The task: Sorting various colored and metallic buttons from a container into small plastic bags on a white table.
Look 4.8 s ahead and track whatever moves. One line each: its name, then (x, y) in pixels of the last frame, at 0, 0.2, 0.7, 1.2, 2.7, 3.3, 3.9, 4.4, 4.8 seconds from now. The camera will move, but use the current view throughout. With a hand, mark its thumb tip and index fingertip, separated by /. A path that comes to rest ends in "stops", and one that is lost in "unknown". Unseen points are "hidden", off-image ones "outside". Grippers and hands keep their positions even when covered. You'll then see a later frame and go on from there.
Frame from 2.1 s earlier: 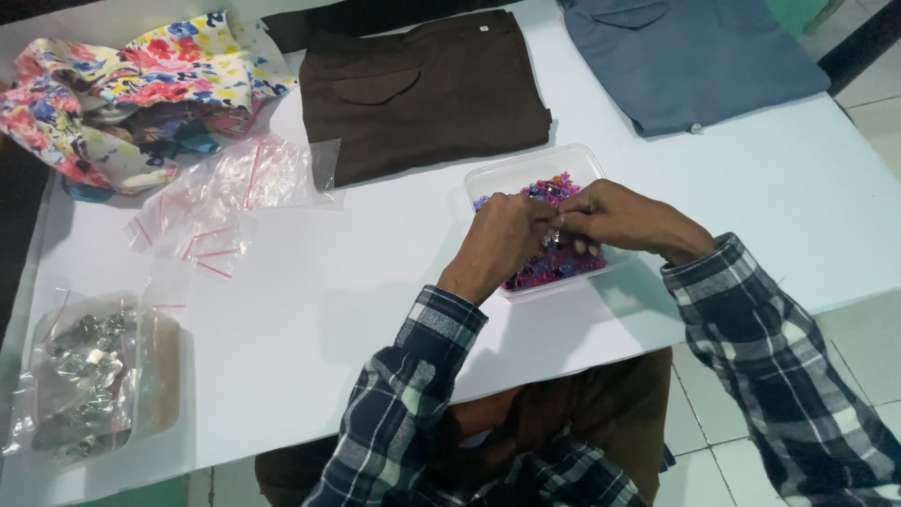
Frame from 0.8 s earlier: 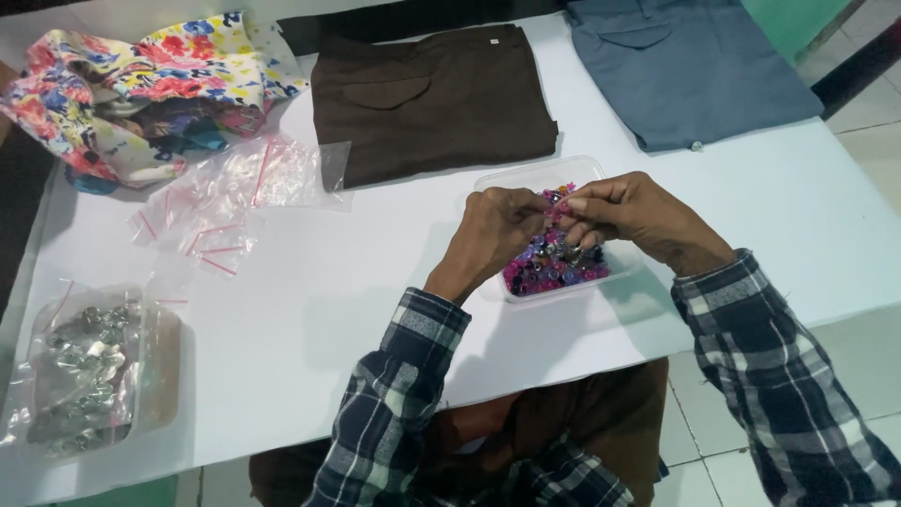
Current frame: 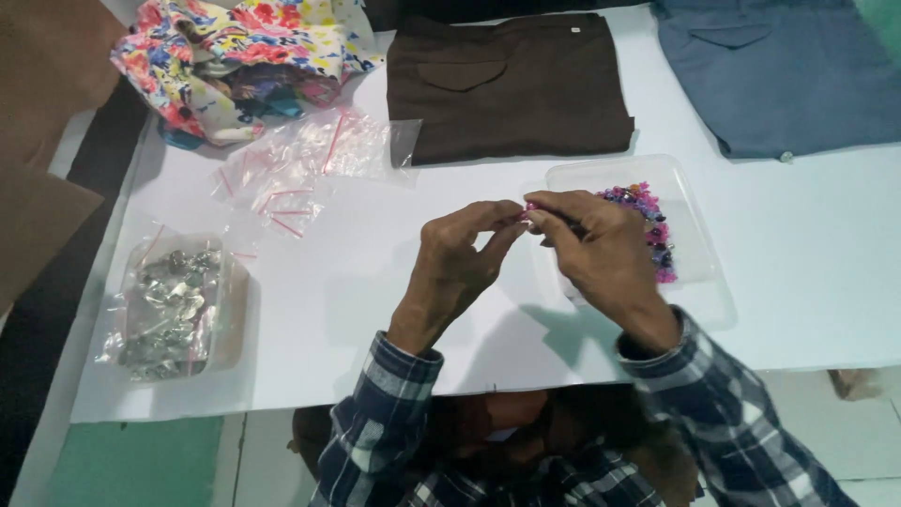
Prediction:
bunch of pink buttons: (527, 214) (459, 232) (444, 239) (452, 239) stops
left hand: (522, 227)/(530, 209) (450, 243)/(451, 234) (442, 251)/(443, 233) (544, 221)/(554, 206) (650, 196)/(659, 181) (454, 262)/(452, 253) (453, 260)/(449, 245) (579, 236)/(589, 228) (600, 205)/(594, 223)
right hand: (532, 216)/(523, 198) (464, 233)/(462, 225) (460, 245)/(446, 230) (637, 230)/(620, 217) (655, 194)/(652, 179) (475, 258)/(470, 255) (463, 251)/(452, 240) (653, 236)/(630, 230) (655, 251)/(650, 244)

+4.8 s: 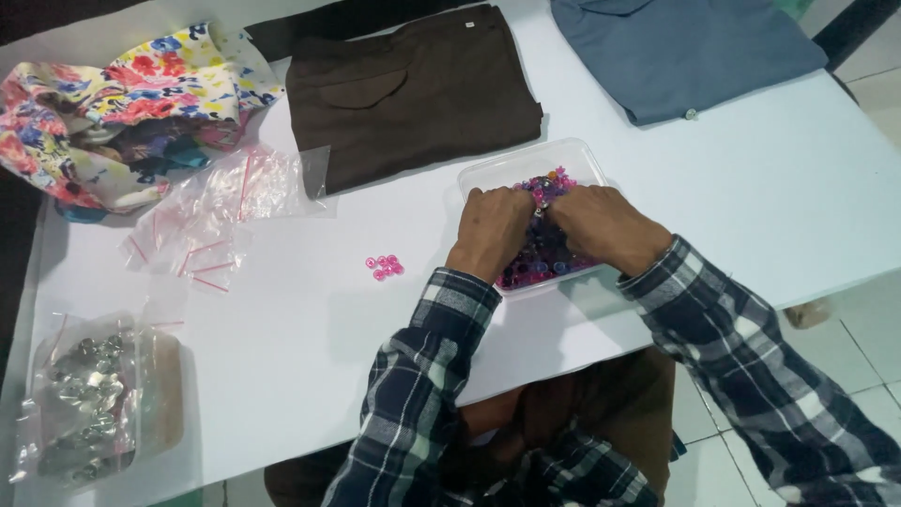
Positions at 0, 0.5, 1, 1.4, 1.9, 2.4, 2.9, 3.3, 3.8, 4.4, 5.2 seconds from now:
bunch of pink buttons: hidden hidden hidden hidden hidden hidden (404, 307) (395, 342) (397, 336) (376, 287) (381, 286)
left hand: (518, 201)/(517, 219) (511, 213)/(522, 214) (510, 201)/(523, 196) (518, 204)/(521, 204) (518, 211)/(528, 202) (535, 195)/(541, 185) (407, 315)/(402, 308) (391, 344)/(384, 342) (395, 338)/(395, 336) (372, 295)/(371, 295) (375, 294)/(375, 291)
right hand: (579, 236)/(574, 230) (565, 215)/(559, 216) (563, 200)/(542, 193) (571, 214)/(557, 214) (567, 212)/(548, 204) (554, 204)/(543, 185) (426, 311)/(421, 303) (416, 337)/(408, 332) (411, 346)/(397, 337) (382, 294)/(379, 277) (383, 291)/(382, 275)

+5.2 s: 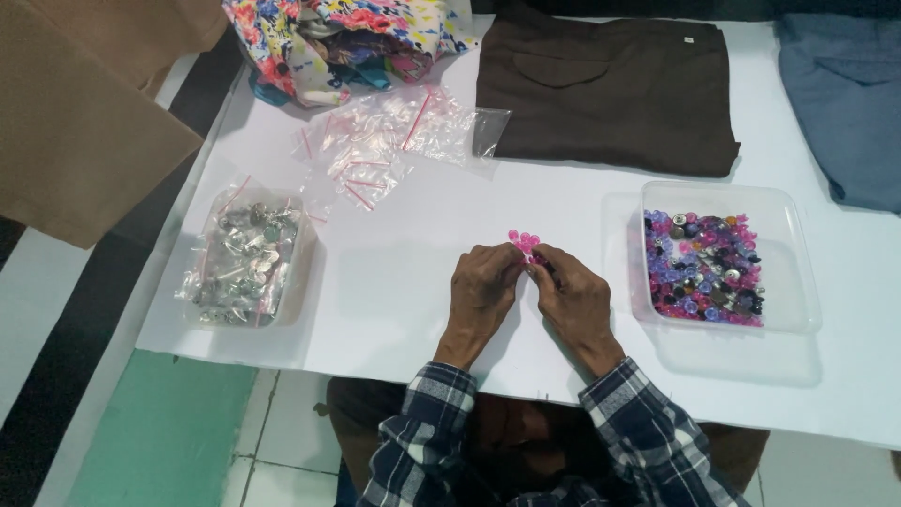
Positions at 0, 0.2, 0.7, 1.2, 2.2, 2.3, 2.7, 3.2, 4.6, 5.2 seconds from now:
bunch of pink buttons: (529, 259) (530, 259) (530, 259) (530, 260) (525, 264) (524, 265) (523, 260) hidden (510, 260) (510, 260)
left hand: (519, 264)/(524, 262) (519, 265)/(524, 264) (523, 263)/(528, 260) (522, 263)/(526, 260) (518, 267)/(525, 265) (518, 269)/(526, 263) (516, 271)/(520, 258) (530, 269)/(536, 260) (363, 217)/(363, 220) (384, 238)/(383, 218)
right hand: (530, 265)/(536, 249) (532, 266)/(536, 250) (531, 267)/(537, 252) (533, 267)/(537, 249) (529, 270)/(528, 258) (531, 270)/(528, 261) (537, 270)/(536, 259) (545, 272)/(543, 263) (398, 224)/(389, 205) (401, 229)/(394, 220)

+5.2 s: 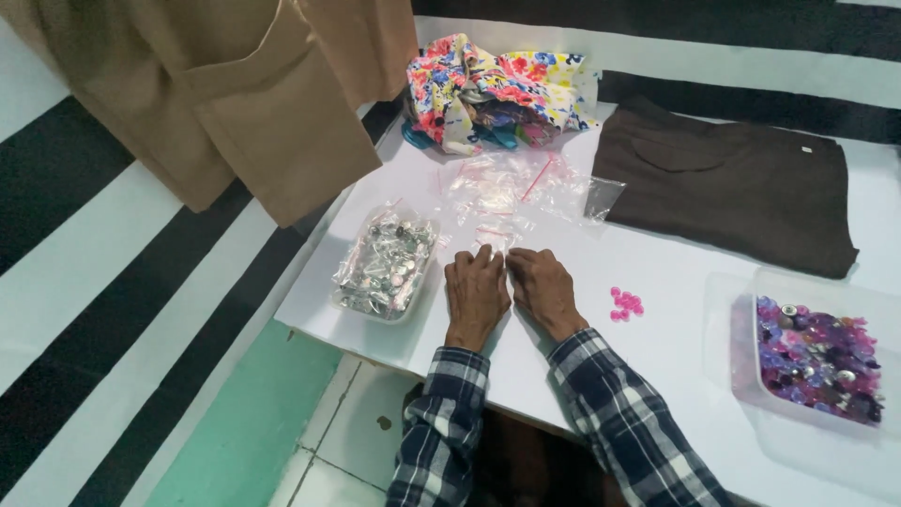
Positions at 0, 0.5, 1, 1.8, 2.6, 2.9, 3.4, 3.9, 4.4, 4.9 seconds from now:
small clear zip bag: (494, 251) (513, 283) (581, 312) (615, 310) (603, 300) (613, 293) (615, 293) (600, 301) (601, 303) (592, 303)
left hand: (501, 275)/(503, 258) (507, 279)/(510, 279) (559, 294)/(550, 286) (584, 299)/(585, 291) (620, 311)/(610, 303) (605, 305)/(602, 296) (615, 301)/(611, 306) (595, 297)/(600, 289) (588, 300)/(596, 299) (568, 295)/(578, 295)
right hand: (514, 271)/(508, 262) (522, 288)/(519, 275) (613, 318)/(604, 305) (654, 299)/(647, 294) (615, 309)/(609, 301) (616, 312)/(628, 293) (603, 323)/(603, 309) (617, 314)/(619, 289) (606, 299)/(606, 297) (615, 312)/(612, 310)

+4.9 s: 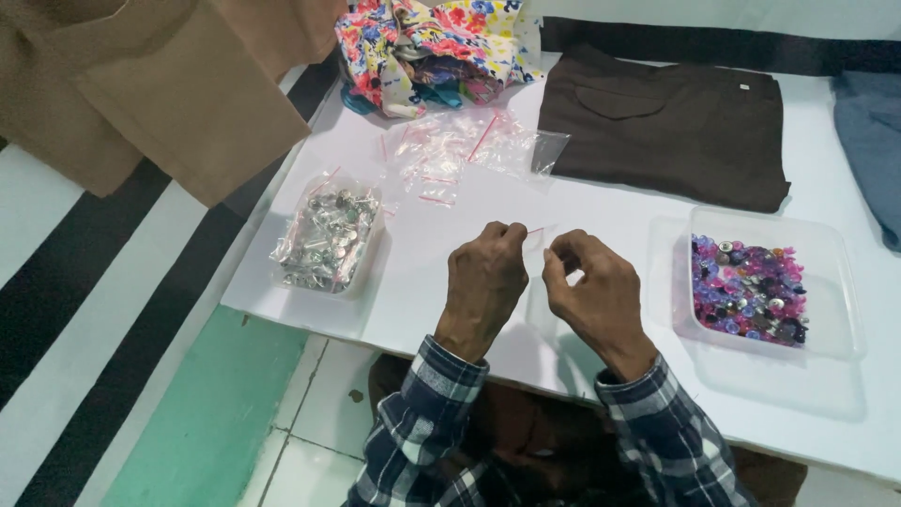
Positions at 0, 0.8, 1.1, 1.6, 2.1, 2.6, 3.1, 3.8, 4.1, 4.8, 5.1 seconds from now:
small clear zip bag: (534, 249) (542, 242) (537, 239) (527, 215) (535, 223) (554, 230) (551, 233) (543, 226) (539, 227) (542, 241) (546, 244)
left hand: (510, 244)/(520, 243) (518, 236)/(529, 242) (514, 218)/(530, 225) (506, 210)/(523, 205) (511, 218)/(529, 209) (541, 225)/(552, 219) (546, 226)/(551, 219) (525, 209)/(537, 206) (520, 207)/(534, 206) (523, 208)/(534, 213) (536, 216)/(543, 217)
right hand: (553, 255)/(550, 254) (548, 256)/(535, 250) (560, 241)/(546, 229) (593, 255)/(587, 235) (588, 265)/(586, 251) (563, 227)/(561, 211) (560, 232)/(550, 217) (581, 217)/(570, 209) (570, 257)/(568, 238) (586, 259)/(580, 248) (586, 235)/(590, 222)

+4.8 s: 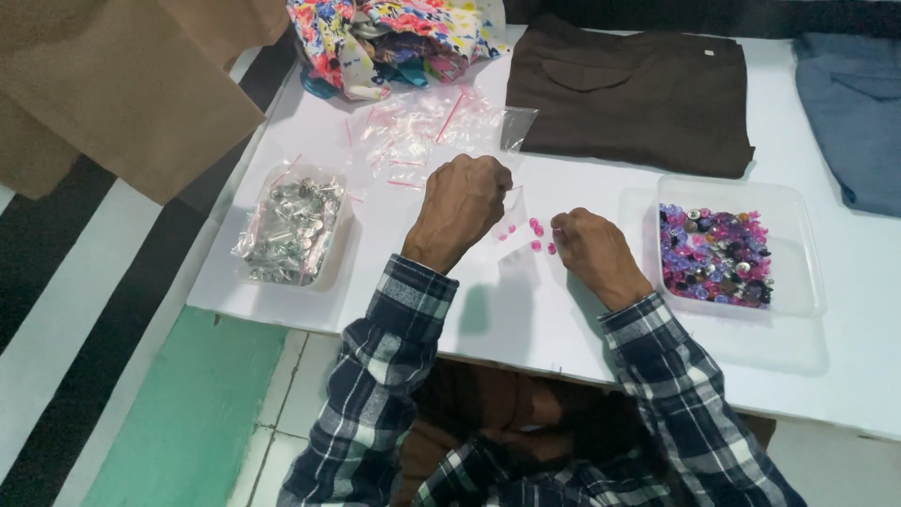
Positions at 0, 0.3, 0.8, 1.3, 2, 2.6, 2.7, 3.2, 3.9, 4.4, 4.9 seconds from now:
small clear zip bag: (512, 221) (517, 225) (513, 233) (520, 231) (511, 227) (511, 231) (506, 225) (509, 231) (501, 240) (506, 247) (496, 232)
left hand: (491, 189)/(503, 193) (505, 196)/(513, 197) (508, 196)/(518, 199) (505, 194)/(515, 191) (502, 195)/(511, 196) (506, 198)/(511, 198) (498, 194)/(505, 192) (500, 198)/(509, 198) (509, 211)/(515, 209) (510, 218)/(518, 218) (487, 204)/(492, 206)
right hand: (560, 237)/(554, 227) (555, 213)/(558, 200) (520, 220)/(516, 221) (529, 221)/(519, 203) (553, 219)/(550, 210) (529, 215)/(517, 209) (552, 216)/(540, 208) (542, 248)/(545, 240) (519, 227)/(516, 228) (528, 230)/(527, 234) (539, 253)/(531, 240)

